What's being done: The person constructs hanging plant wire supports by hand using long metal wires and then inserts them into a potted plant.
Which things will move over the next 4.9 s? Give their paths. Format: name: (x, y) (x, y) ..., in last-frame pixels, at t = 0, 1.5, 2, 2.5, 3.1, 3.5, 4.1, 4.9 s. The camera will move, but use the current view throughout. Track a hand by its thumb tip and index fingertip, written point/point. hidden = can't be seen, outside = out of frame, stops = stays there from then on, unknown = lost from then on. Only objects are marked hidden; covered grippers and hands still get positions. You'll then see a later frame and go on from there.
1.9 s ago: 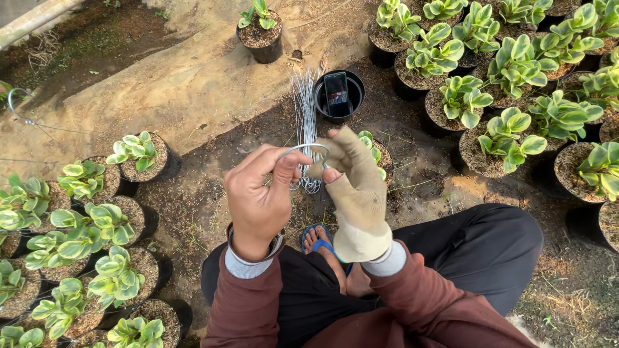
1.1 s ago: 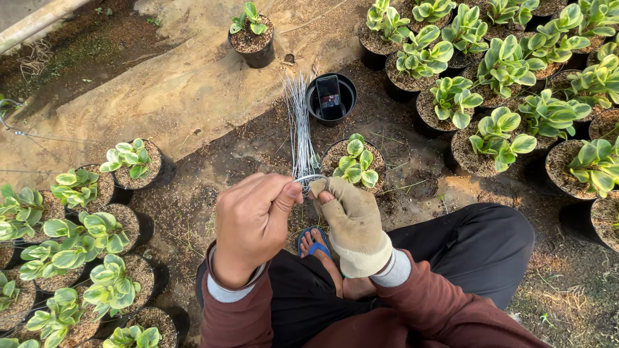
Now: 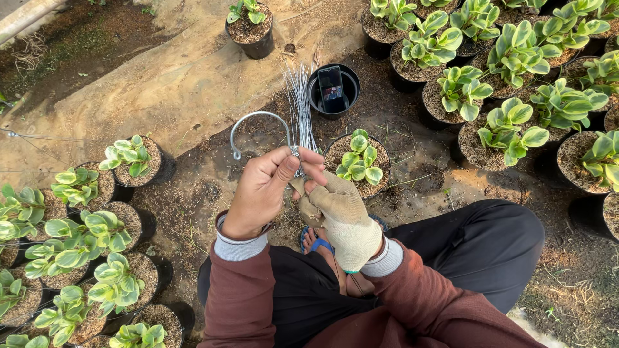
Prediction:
three-wire metal plant hanger with hook: (298, 166) (227, 208) (339, 136) (405, 113) (311, 120) (323, 143) (333, 141) (329, 127)
left hand: (293, 156)/(318, 160) (110, 156)/(118, 153) (256, 164)/(232, 133) (401, 216)/(403, 177) (345, 176)/(358, 172) (337, 173)/(350, 173) (344, 172)/(354, 172) (353, 224)/(350, 165)
right hand: (310, 188)/(299, 193) (334, 257)/(328, 263) (384, 209)/(375, 213) (418, 193)/(407, 195) (357, 204)/(349, 210) (359, 192)/(347, 187) (353, 196)/(343, 188) (347, 195)/(338, 196)

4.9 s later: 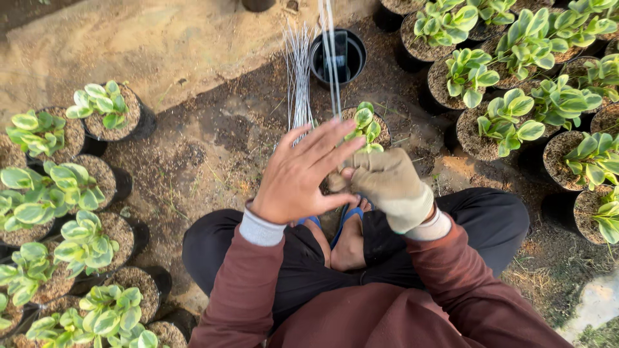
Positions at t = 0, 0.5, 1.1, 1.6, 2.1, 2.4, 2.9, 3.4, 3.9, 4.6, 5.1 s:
three-wire metal plant hanger with hook: (336, 97) (295, 213) (426, 193) (445, 196) (323, 118) (311, 125) (310, 125) (326, 134) (346, 147) (368, 153) (373, 155)
left hand: (353, 203)/(360, 140) (296, 191)/(306, 183) (363, 202)/(373, 202) (370, 220)/(375, 221) (330, 167)/(334, 161) (341, 174)/(340, 166) (327, 164)/(334, 163) (335, 168)/(353, 161) (343, 173)/(341, 165) (354, 180)/(352, 177) (358, 183)/(356, 181)
right hand: (347, 172)/(337, 172) (308, 222)/(295, 213) (531, 204)/(531, 198) (553, 171)/(553, 173) (460, 153)/(384, 130) (376, 199)/(343, 160) (375, 205)/(342, 164) (349, 186)/(340, 175) (345, 192)/(344, 188) (364, 172)/(357, 169) (368, 173)/(363, 173)

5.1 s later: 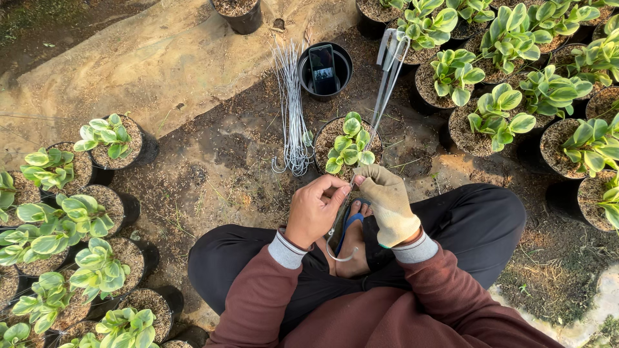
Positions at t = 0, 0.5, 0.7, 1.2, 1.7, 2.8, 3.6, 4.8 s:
three-wire metal plant hanger with hook: (362, 159) (360, 160) (367, 163) (371, 161) (364, 160) (348, 162) (357, 158) (342, 144)
left hand: (348, 188)/(346, 186) (340, 181)/(339, 172) (346, 190)/(350, 165) (348, 195)/(356, 173) (344, 192)/(348, 167) (351, 183)/(346, 174) (353, 186)/(352, 173) (309, 156)/(308, 138)
right hand: (359, 177)/(355, 178) (369, 177)/(366, 176) (367, 181)/(363, 179) (365, 183)/(358, 182) (365, 181)/(360, 182) (359, 190)/(359, 196) (360, 190)/(356, 192) (388, 148)/(379, 147)

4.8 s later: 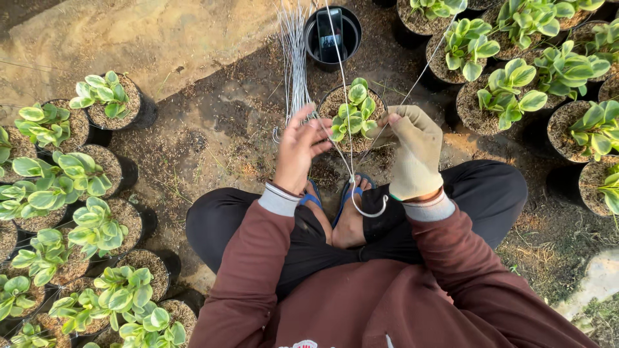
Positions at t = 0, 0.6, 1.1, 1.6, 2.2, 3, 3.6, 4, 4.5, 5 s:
three-wire metal plant hanger with hook: (348, 111) (430, 137) (399, 140) outside outside outside (394, 4) outside outside (449, 7)
left hand: (314, 124)/(313, 107) (413, 187)/(412, 155) (406, 187)/(394, 122) (362, 72)/(365, 53) (363, 78)/(349, 36) (346, 67)/(341, 66) (331, 91)/(335, 82) (334, 116)/(340, 110) (336, 125)/(345, 116) (320, 101)/(327, 97)
right hand: (396, 115)/(387, 114) (441, 126)/(434, 123) (380, 47)/(379, 67) (384, 1)/outside (367, 27)/(361, 24) (362, 25)/(347, 31) outside outside outside outside

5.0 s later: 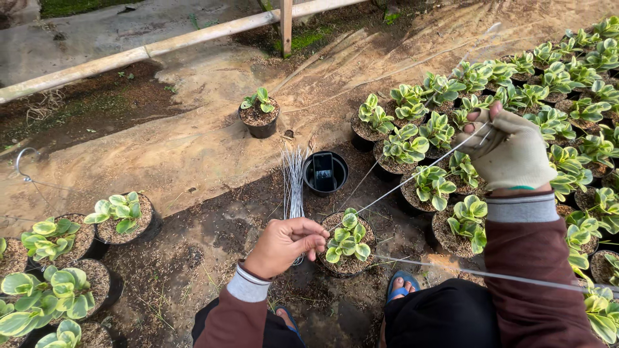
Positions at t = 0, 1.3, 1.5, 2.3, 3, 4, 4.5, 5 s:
three-wire metal plant hanger with hook: (411, 179) (400, 200) (426, 211) (376, 233) (397, 272) (355, 199) (381, 168) (348, 182)
left hand: (321, 238)/(327, 235) (314, 225)/(319, 215) (318, 233)/(325, 225) (311, 309)/(320, 306) (339, 338)/(346, 332) (288, 229)/(289, 216) (301, 144)/(298, 138) unknown
right hand: (501, 108)/(494, 107) (571, 147)/(543, 136) (592, 157)/(570, 148) (509, 158)/(478, 150) (517, 183)/(496, 187) (489, 180)/(488, 170) (415, 204)/(429, 182) (389, 221)/(391, 226)

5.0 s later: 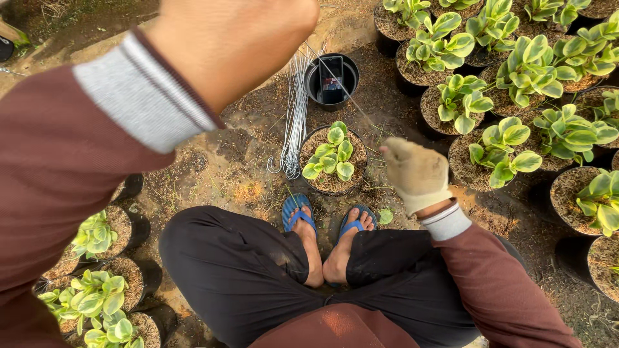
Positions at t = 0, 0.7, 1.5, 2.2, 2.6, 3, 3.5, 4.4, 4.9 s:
three-wire metal plant hanger with hook: (346, 94) (334, 105) (373, 115) (340, 84) (322, 88) (328, 84) (330, 84) (326, 76) (335, 75)
variegated plant in black pot: (333, 159) (333, 159) (333, 159) (334, 147) stops
right hand: (389, 146)/(392, 151) (353, 198)/(357, 200) (369, 169)/(375, 172) (351, 173)/(350, 155) (349, 172)/(348, 160) (349, 170)/(348, 157) stops

